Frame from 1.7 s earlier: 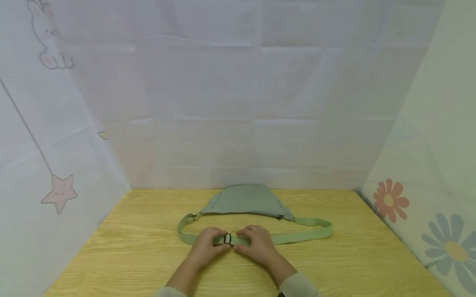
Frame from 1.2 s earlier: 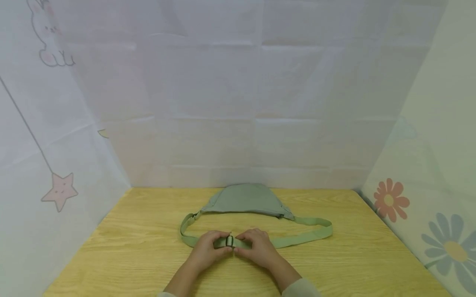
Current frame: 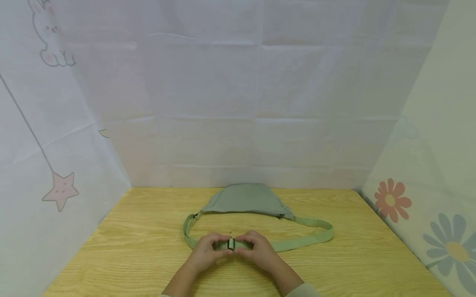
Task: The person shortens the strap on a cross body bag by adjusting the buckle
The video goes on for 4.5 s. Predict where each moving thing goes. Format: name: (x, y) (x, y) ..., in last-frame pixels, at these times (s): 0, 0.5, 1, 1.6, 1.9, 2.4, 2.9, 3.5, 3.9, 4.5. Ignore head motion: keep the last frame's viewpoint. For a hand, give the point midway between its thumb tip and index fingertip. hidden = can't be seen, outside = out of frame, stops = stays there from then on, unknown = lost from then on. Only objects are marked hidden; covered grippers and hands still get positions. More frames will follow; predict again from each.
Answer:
green crossbody bag strap with buckle: (231, 244) (231, 244) (230, 242) (229, 240) (229, 241) (230, 240) (230, 242) (228, 237) stops
right hand: (238, 247) (238, 247) (242, 247) (244, 245) (242, 246) (240, 248) (238, 248) (246, 246) (247, 245) (246, 242)

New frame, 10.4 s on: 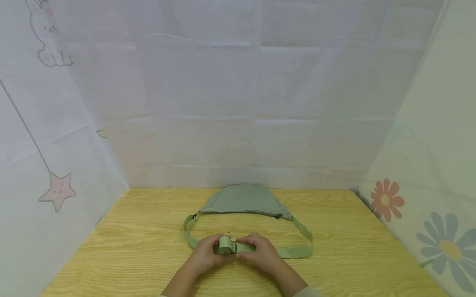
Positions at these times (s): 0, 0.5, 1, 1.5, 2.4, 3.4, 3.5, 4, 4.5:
left hand: (237, 252) (232, 254) (233, 251) (232, 252) (226, 250) (217, 248) (215, 248) (210, 247) (206, 247)

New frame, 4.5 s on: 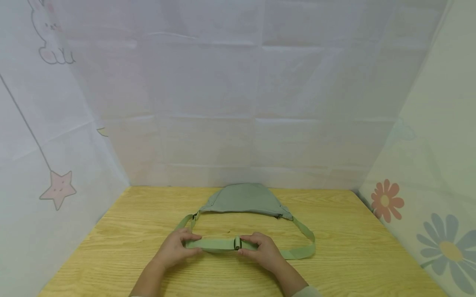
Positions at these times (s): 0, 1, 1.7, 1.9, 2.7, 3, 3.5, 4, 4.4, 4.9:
left hand: (207, 246) (204, 247) (210, 246) (216, 248) (238, 248) (241, 248) (241, 248) (240, 246) stops
right hand: (243, 246) (243, 246) (243, 245) (243, 245) (242, 246) (242, 246) (242, 244) (247, 246) (253, 245) (253, 246)

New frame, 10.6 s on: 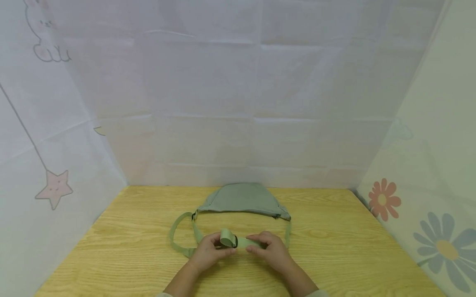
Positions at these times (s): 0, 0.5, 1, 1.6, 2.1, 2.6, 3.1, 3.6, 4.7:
green crossbody bag strap with buckle: (232, 241) (237, 243) (237, 244) (238, 244) (239, 243) stops
left hand: (240, 248) (245, 251) (244, 252) (243, 253) (240, 251) (234, 248) (226, 250) (218, 249) (210, 250)

